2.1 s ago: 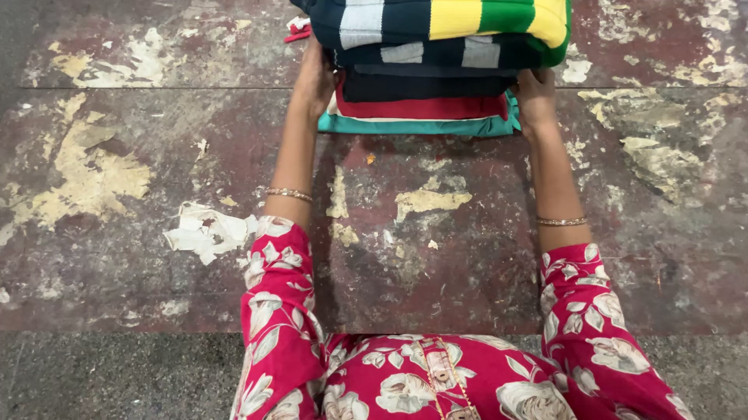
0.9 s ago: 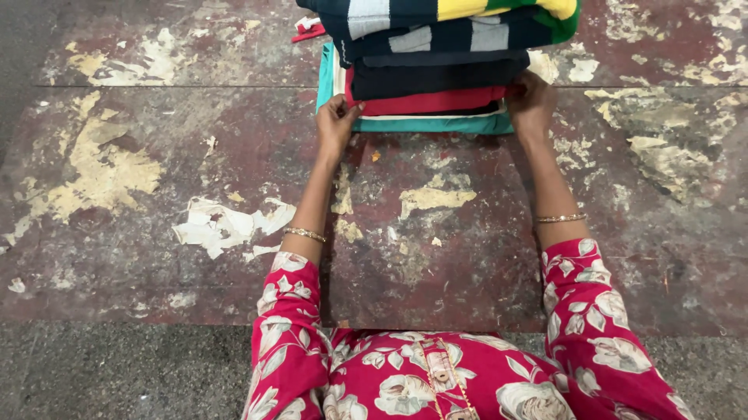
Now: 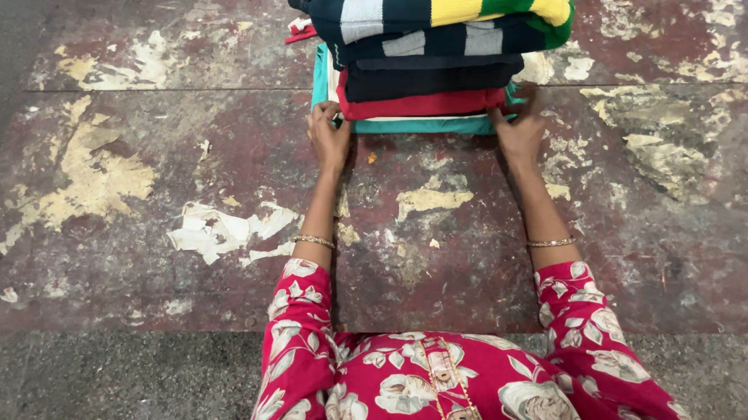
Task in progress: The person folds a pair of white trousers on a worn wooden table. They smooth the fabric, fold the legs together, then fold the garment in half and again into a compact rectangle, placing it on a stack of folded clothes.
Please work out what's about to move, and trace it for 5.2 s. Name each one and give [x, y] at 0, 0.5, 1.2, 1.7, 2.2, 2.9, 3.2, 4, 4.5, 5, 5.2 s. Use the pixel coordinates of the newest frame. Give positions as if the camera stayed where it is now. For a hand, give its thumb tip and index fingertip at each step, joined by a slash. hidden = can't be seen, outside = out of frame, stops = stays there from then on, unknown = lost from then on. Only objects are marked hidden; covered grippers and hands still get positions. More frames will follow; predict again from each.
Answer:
navy, grey, yellow and green striped sweater: [435, 18] [435, 18] [435, 18] outside outside [435, 0] [441, 5] [438, 3] [444, 7] [439, 10] [433, 16]
left hand: [350, 115]/[344, 110] [356, 117]/[349, 106] [304, 60]/[314, 53] unknown
right hand: [492, 108]/[522, 87] [484, 119]/[503, 97] [571, 47]/[556, 43] outside outside outside outside outside outside [578, 11]/outside [562, 32]/[543, 21]

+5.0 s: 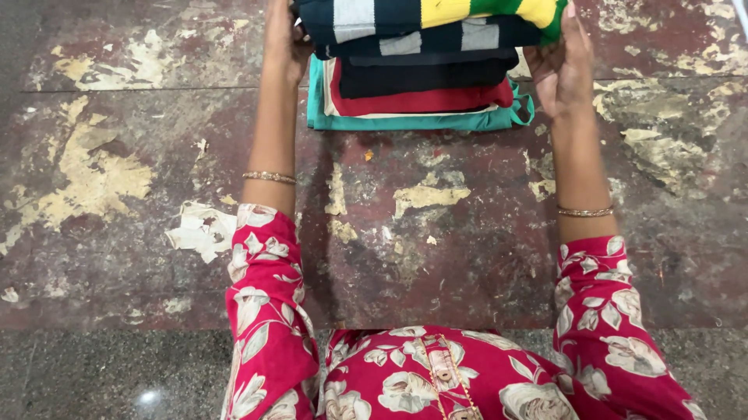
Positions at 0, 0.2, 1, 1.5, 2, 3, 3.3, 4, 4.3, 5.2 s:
white drawstring trousers: hidden hidden hidden [228, 173] [230, 177] [495, 207] [492, 210] [444, 226] [444, 227] [416, 192]
left hand: outside [290, 21]/[305, 15] [343, 67]/[336, 54] [342, 131]/[326, 90] [252, 208]/[238, 182] [337, 206]/[331, 178] [403, 299]/[396, 241] [246, 160]/[224, 138] [316, 246]/[298, 184] [199, 139]/[155, 115]
right hand: [573, 14]/outside [557, 34]/[537, 22] [504, 68]/[507, 53] [493, 92]/[504, 67] [466, 130]/[495, 77] [607, 160]/[642, 139] [556, 207]/[577, 179] [642, 158]/[661, 133] [590, 245]/[621, 183] [665, 159]/[669, 151]

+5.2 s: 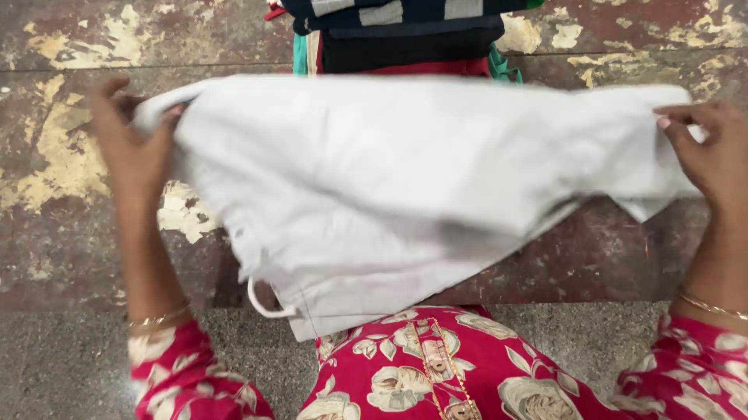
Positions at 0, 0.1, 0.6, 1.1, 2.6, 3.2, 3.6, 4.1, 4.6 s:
white drawstring trousers: [409, 175] [415, 178] [415, 182] [413, 213] [410, 188] [412, 191] [410, 188] [412, 188] [418, 216]
left hand: [177, 123]/[127, 97] [234, 141]/[174, 97] [338, 307]/[350, 286] [232, 259]/[239, 236] [346, 218]/[330, 177] [373, 274]/[378, 236] [289, 113]/[254, 59] [261, 134]/[267, 116] [264, 250]/[295, 244]
right hand: [664, 137]/[668, 128] [647, 139]/[659, 125] [644, 184]/[647, 168] [676, 204]/[666, 193] [599, 135]/[622, 114] [664, 118]/[663, 110] [600, 81]/[631, 51] [594, 83]/[608, 72] [591, 86]/[615, 61]

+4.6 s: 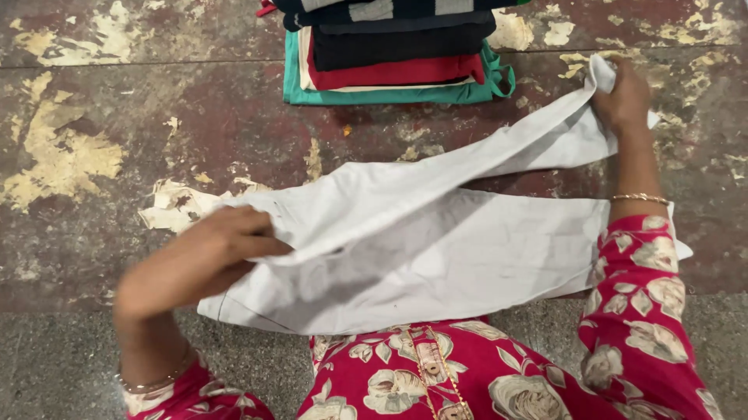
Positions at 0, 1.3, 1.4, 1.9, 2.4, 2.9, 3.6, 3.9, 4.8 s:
white drawstring trousers: [415, 222] [407, 191] [409, 189] [406, 184] [405, 190] [410, 194] [409, 187] [409, 187] [403, 182]
left hand: [257, 259]/[289, 253] [277, 193]/[261, 161] [272, 187]/[252, 152] [236, 234]/[192, 217] [217, 291]/[196, 281] [204, 311]/[190, 293] [403, 273]/[407, 229] [355, 208]/[356, 167] [414, 257]/[423, 215]
right hand: [590, 89]/[615, 64] [616, 222]/[633, 208] [618, 217]/[634, 211] [621, 199]/[654, 186] [667, 244]/[677, 236] [675, 257]/[692, 244] [441, 145]/[437, 110] [457, 143]/[451, 116] [407, 159]/[407, 148]

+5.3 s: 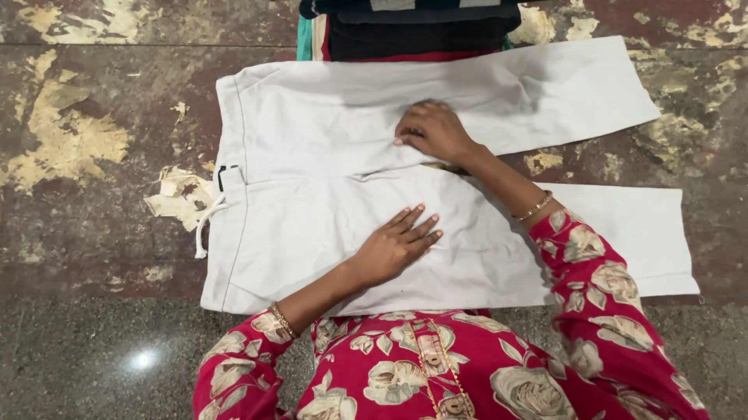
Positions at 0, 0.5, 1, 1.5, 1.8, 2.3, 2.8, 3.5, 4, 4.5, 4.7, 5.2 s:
white drawstring trousers: [411, 177] [411, 181] [421, 179] [418, 180] [417, 178] [412, 172] [419, 182] [416, 172] [432, 217] [439, 197] [436, 213] [440, 183]
left hand: [425, 253]/[439, 232] [394, 229]/[392, 178] [255, 102]/[235, 56] [228, 60]/[218, 44] [208, 87]/[203, 79] [149, 49]/[150, 39] [202, 127]/[215, 115] [135, 40]/[139, 37] [224, 265]/[236, 254] [165, 173]/[160, 180] [192, 238]/[199, 234] [115, 89]/[113, 70]
right hand: [399, 145]/[402, 137] [422, 144]/[416, 101] [609, 62]/[612, 41] [595, 44]/[606, 32] [661, 47]/[656, 34] [675, 29]/[683, 23] [681, 97]/[668, 84] outside/[743, 22] [703, 242]/[671, 225] outside [733, 225]/[721, 225] [741, 210]/[733, 206]

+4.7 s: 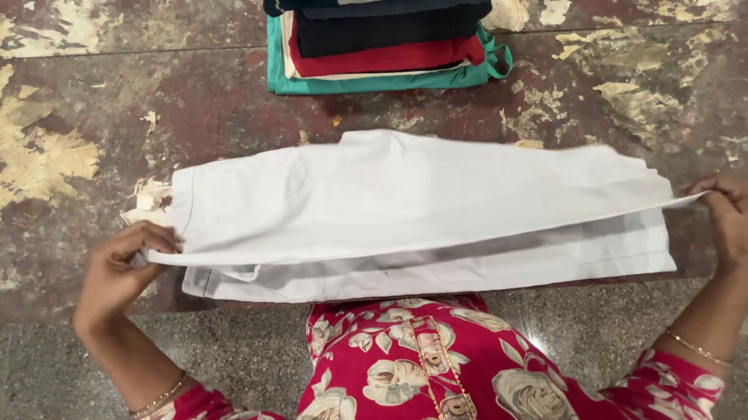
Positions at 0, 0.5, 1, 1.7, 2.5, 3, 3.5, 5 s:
white drawstring trousers: [415, 210] [414, 180] [408, 220] [408, 216] [381, 136] [385, 149] [386, 156] [393, 150]
left hand: [166, 256]/[173, 252] [65, 110]/[61, 90] [157, 288]/[168, 261] [201, 203]/[158, 188] [243, 244]/[242, 205] [220, 262]/[234, 233] [264, 265]/[270, 235] [329, 103]/[325, 74]
right hand: [702, 197]/[691, 198] [708, 181]/[700, 178] [670, 219]/[661, 214] [665, 171]/[690, 157] [570, 132]/[598, 111] [628, 134]/[640, 106] [589, 98]/[602, 93] [593, 75]/[613, 56]

